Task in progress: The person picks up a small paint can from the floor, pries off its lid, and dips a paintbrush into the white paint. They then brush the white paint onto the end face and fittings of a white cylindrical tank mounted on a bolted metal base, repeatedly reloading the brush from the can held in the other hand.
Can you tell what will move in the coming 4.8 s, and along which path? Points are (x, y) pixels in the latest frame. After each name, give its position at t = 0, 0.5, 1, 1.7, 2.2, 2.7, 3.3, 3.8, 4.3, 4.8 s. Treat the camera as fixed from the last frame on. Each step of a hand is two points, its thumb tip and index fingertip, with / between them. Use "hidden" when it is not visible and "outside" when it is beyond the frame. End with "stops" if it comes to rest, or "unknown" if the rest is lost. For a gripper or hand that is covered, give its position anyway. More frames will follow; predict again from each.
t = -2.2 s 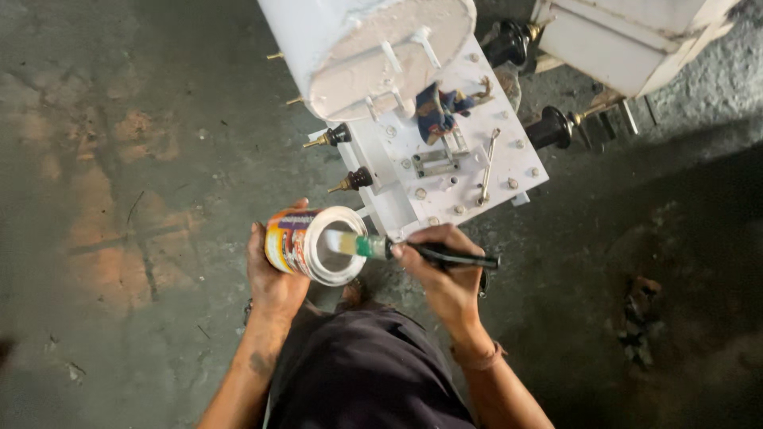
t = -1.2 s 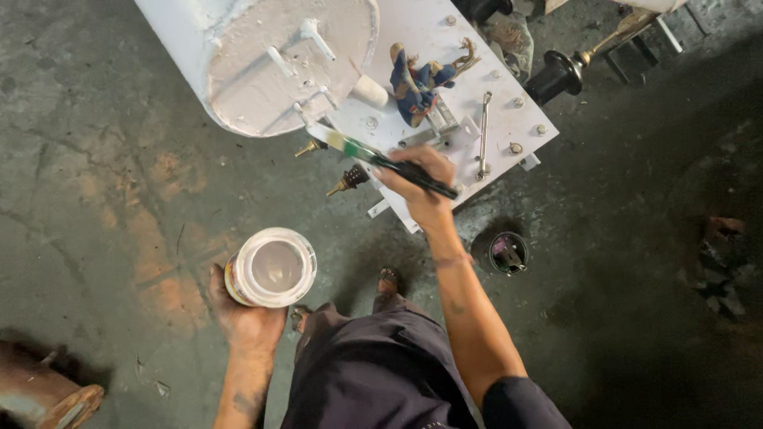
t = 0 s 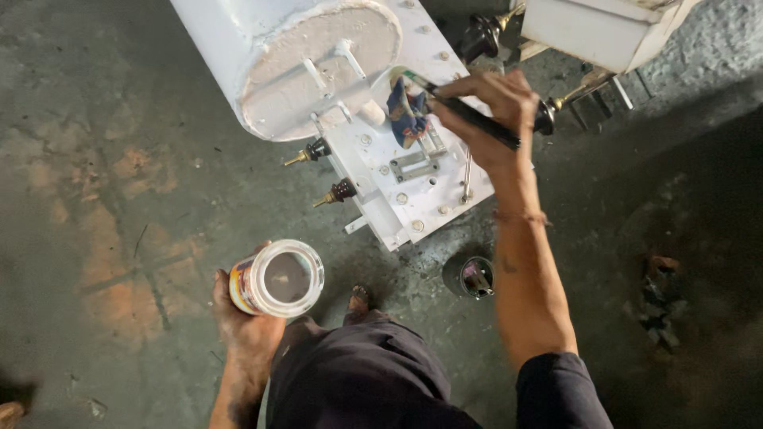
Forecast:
small open paint can: (278, 280) (275, 280) (281, 275) (279, 275) (283, 272) (276, 280) (256, 281) (228, 276) (206, 262) (223, 263)
paintbrush with black handle: (448, 104) (459, 114) (442, 103) (475, 92) (449, 99) (393, 195) (333, 191) (318, 213) (359, 204) (367, 159)
left hand: (215, 273)/(264, 247) (214, 274)/(262, 247) (219, 271)/(262, 245) (219, 272)/(262, 245) (222, 270)/(265, 244) (216, 277)/(265, 249) (195, 275)/(243, 252) (170, 260)/(219, 244) (152, 245)/(191, 235) (167, 247)/(204, 238)
right hand: (437, 111)/(447, 102) (426, 111)/(438, 102) (429, 105)/(436, 97) (435, 94)/(450, 78) (434, 102)/(448, 87) (389, 189)/(399, 179) (324, 197)/(337, 189) (319, 196)/(335, 192) (351, 200)/(361, 199) (367, 153)/(371, 157)

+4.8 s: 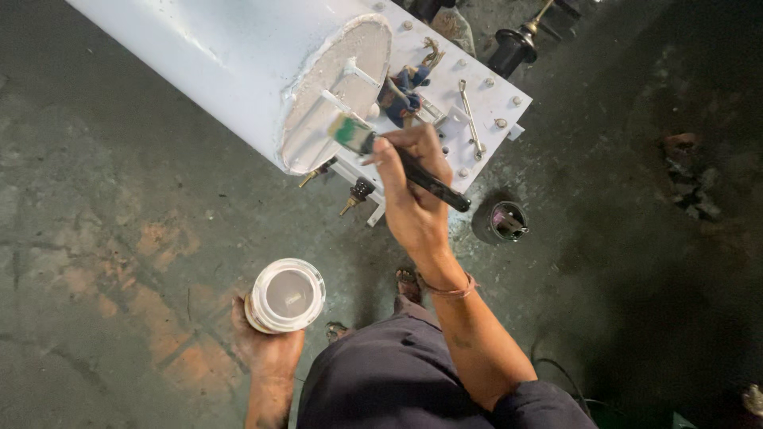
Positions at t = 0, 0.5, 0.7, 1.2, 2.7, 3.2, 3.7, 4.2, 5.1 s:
small open paint can: (285, 297) (285, 299) (289, 301) (272, 308) (287, 299) (292, 305) (301, 305) stops
paintbrush with black handle: (393, 157) (414, 178) (401, 165) (388, 205) (367, 106) (381, 135) (386, 90) (421, 69) (395, 167)
left hand: (233, 301)/(260, 282) (233, 304)/(262, 282) (235, 304)/(262, 284) (221, 311)/(255, 287) (233, 315)/(261, 285) (243, 321)/(268, 292) (258, 319)/(285, 292) (259, 319)/(285, 290) (256, 319)/(287, 285)
right hand: (393, 152)/(396, 154) (386, 151)/(389, 154) (398, 154)/(399, 157) (390, 201)/(390, 200) (352, 124)/(365, 111) (365, 125)/(375, 111) (385, 104)/(396, 98) (411, 81)/(428, 69) (374, 156)/(390, 155)

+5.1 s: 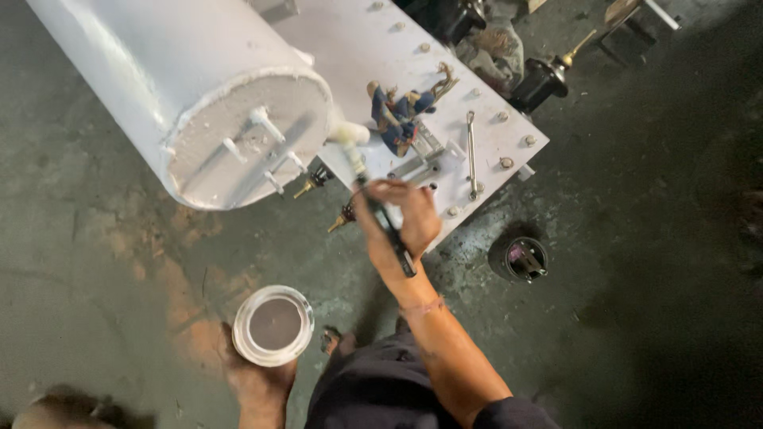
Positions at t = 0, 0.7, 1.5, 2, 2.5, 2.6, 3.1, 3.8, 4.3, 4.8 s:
small open paint can: (274, 325) (277, 330) (282, 333) (287, 331) (289, 328) (288, 329) (294, 321) (302, 319) (297, 319) (295, 314)
paintbrush with black handle: (374, 200) (372, 221) (408, 171) (411, 148) (374, 131) (392, 140) (375, 132) (429, 138) (391, 148) (367, 100)
left hand: (218, 332)/(263, 299) (222, 333)/(266, 305) (228, 334)/(265, 309) (232, 338)/(267, 313) (233, 338)/(268, 307) (233, 337)/(267, 306) (243, 332)/(270, 304) (250, 327)/(284, 292) (246, 328)/(282, 295) (244, 324)/(275, 293)
right hand: (353, 184)/(368, 187) (376, 218)/(376, 219) (388, 168)/(389, 164) (387, 148)/(386, 134) (390, 136)/(393, 134) (393, 132)/(390, 138) (385, 128)/(391, 124) (437, 137)/(437, 138) (418, 151)/(420, 151) (396, 98)/(403, 104)

